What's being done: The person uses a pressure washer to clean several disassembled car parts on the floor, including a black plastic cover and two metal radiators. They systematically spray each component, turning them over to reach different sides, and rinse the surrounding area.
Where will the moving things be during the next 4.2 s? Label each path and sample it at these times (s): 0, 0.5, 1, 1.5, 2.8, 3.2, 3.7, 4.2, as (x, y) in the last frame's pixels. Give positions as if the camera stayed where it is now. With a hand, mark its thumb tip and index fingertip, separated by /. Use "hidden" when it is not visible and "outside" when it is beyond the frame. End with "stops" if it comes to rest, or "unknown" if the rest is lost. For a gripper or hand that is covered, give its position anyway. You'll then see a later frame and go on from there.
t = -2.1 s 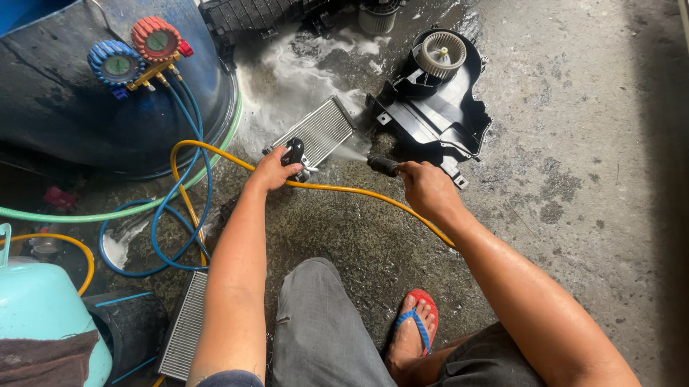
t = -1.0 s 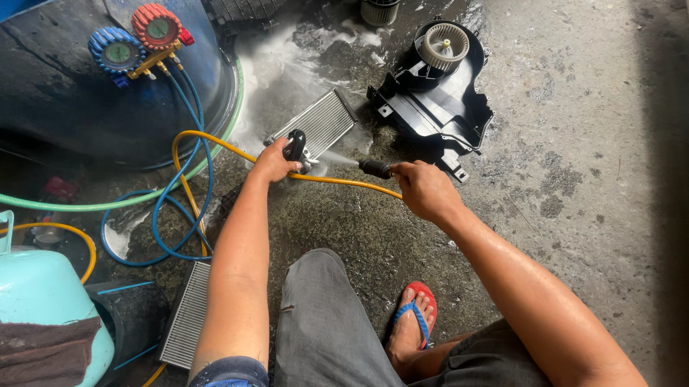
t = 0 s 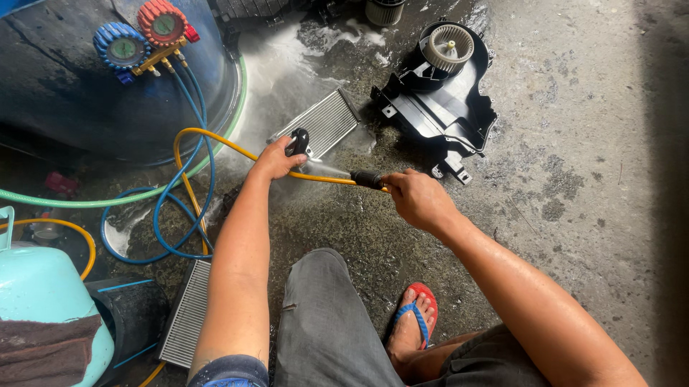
black pressure washer nozzle: (368, 180) (364, 181) (342, 198) (319, 220) (395, 188) (456, 161) (337, 210) (317, 263)
small metal radiator with pipes: (319, 127) (319, 129) (320, 128) (322, 126) (351, 147) (353, 150) stops
yellow pressure washer hose: (328, 180) (331, 187) (346, 189) (346, 192) (373, 223) (364, 215) (277, 162) (283, 177)
blue gauge hose: (192, 158) (192, 158) (192, 158) (192, 158) (214, 187) (193, 201) (187, 204) (193, 205)
left hand: (306, 159)/(294, 144) (301, 145)/(297, 143) (305, 156)/(296, 150) (303, 161)/(293, 154) (363, 210)/(351, 204) (338, 213)/(332, 203) (260, 209)/(269, 221) (275, 211)/(269, 224)
right hand: (393, 186)/(383, 180) (391, 196)/(384, 185) (373, 217)/(358, 201) (350, 244)/(331, 223) (426, 197)/(414, 190) (498, 165)/(486, 161) (378, 226)/(365, 208) (363, 294)/(330, 261)

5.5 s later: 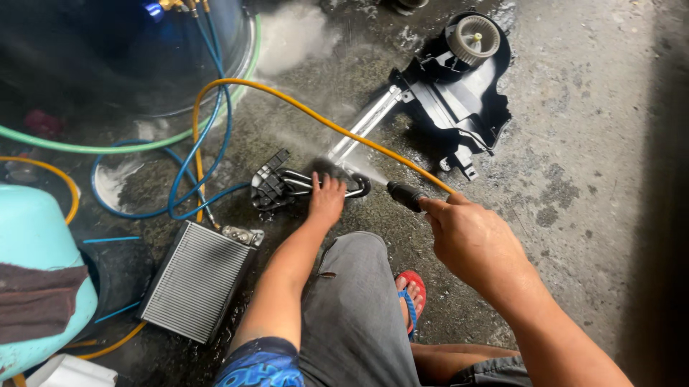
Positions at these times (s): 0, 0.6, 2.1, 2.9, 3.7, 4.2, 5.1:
black pressure washer nozzle: (406, 196) (487, 148) (479, 165) (427, 188) (409, 175) (408, 161) (381, 185)
small metal radiator with pipes: (366, 126) (349, 122) outside (296, 62) (297, 89) (298, 90) (298, 69)
yellow pressure washer hose: (328, 123) (382, 126) (404, 137) (383, 138) (353, 136) (363, 156) (342, 145)
blue gauge hose: (202, 145) (238, 146) (341, 230) (347, 210) (325, 218) (325, 220) (336, 200)
left hand: (341, 195)/(341, 184) (336, 157)/(330, 157) (252, 7)/(276, 26) (251, 96)/(276, 102) (285, 127)/(287, 131) (311, 180)/(273, 157) (311, 175)/(297, 158)
right hand: (431, 213)/(422, 201) (526, 172)/(511, 156) (516, 192)/(493, 174) (460, 204)/(445, 189) (436, 199)/(425, 183) (432, 176)/(425, 166) (411, 207)/(397, 193)

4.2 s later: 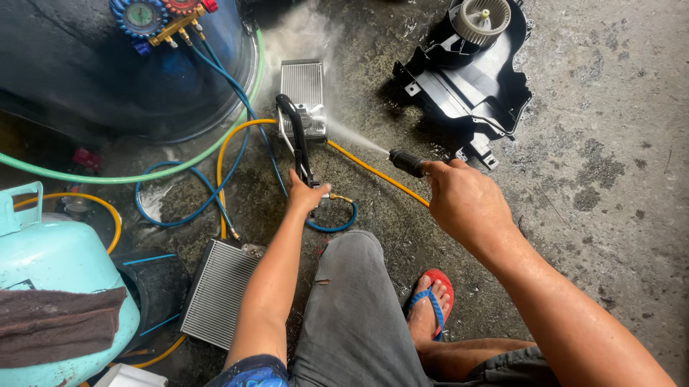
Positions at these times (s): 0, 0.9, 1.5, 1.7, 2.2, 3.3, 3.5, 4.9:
black pressure washer nozzle: (407, 163) (382, 191) (377, 196) (377, 192) (379, 187) (378, 187) (380, 186) (388, 153)
small metal radiator with pipes: (303, 100) (301, 81) stops
yellow pressure washer hose: (361, 163) (339, 155) (341, 155) (342, 155) (344, 152) (341, 152) (342, 150) (356, 155)
blue gauge hose: (336, 229) (349, 205) (347, 204) (348, 205) stops
left hand: (326, 186)/(287, 168) (327, 181)/(312, 166) (326, 181)/(314, 166) (324, 175)/(316, 171) (322, 166)/(315, 167) (323, 170)/(313, 165) (323, 172)/(312, 167) (322, 164)/(313, 157)
right hand: (433, 177)/(426, 166) (415, 210)/(400, 197) (407, 212)/(397, 206) (406, 209)/(396, 201) (404, 198)/(392, 188) (403, 198)/(390, 189) (405, 198)/(391, 187) (411, 168)/(407, 158)

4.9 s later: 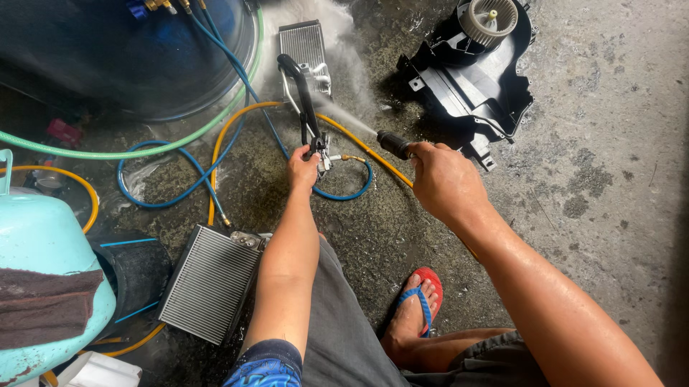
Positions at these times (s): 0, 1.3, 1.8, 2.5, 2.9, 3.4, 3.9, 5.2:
black pressure washer nozzle: (394, 144) (410, 158) (442, 146) (365, 94) (358, 99) (377, 82) (357, 97) (339, 118)
small metal radiator with pipes: (305, 65) (306, 61) (303, 57) (292, 70) (289, 77) (267, 86) (260, 90) (259, 90)
yellow pressure washer hose: (361, 144) (344, 124) (408, 173) (350, 142) (349, 147) (343, 150) (338, 141) (342, 138)
blue gauge hose: (347, 197) (363, 189) (368, 173) (317, 190) (334, 195) (310, 185) (253, 181) (254, 183)
left hand: (318, 154)/(308, 147) (362, 172)/(364, 158) (362, 138)/(346, 145) (316, 162)/(309, 168) (329, 173)/(317, 175) (308, 159)/(301, 164) (250, 149)/(248, 151) (250, 150)/(246, 150)
right hand: (417, 161)/(413, 151) (436, 171)/(424, 161) (469, 158)/(461, 150) (387, 107)/(388, 102) (384, 103)/(388, 101) (397, 86)/(400, 83) (379, 100)/(383, 91) (357, 119)/(364, 117)

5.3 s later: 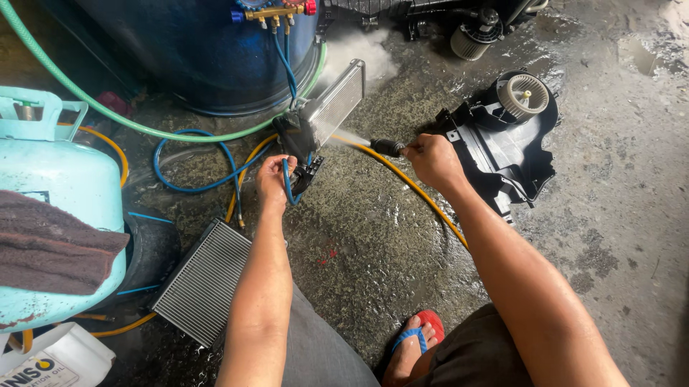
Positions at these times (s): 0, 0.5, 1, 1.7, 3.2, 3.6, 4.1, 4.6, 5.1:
black pressure washer nozzle: (386, 147) (391, 144) (421, 136) (426, 133) (383, 152) (382, 152) (402, 137) (416, 131) (418, 130)
right hand: (405, 152)/(410, 152) (408, 150)/(411, 150) (435, 142)/(440, 141) (439, 140)/(443, 140) (400, 157)/(404, 156) (400, 157)/(405, 156) (416, 146)/(421, 145) (426, 139)/(432, 140) (428, 137)/(434, 139)

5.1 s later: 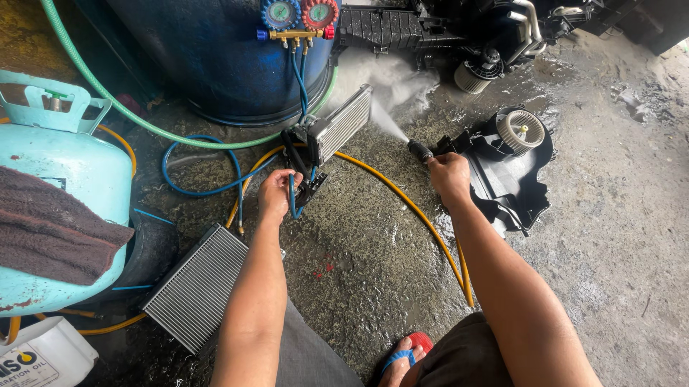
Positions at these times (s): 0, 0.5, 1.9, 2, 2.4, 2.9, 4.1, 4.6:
black pressure washer nozzle: (421, 152) (408, 157) (384, 168) (383, 168) (384, 167) (383, 166) (402, 157) (417, 151)
right hand: (430, 159)/(435, 161) (418, 165)/(423, 165) (402, 170)/(405, 170) (401, 170)/(405, 170) (400, 169)/(404, 170) (401, 169)/(403, 169) (416, 163)/(419, 163) (427, 158)/(433, 160)

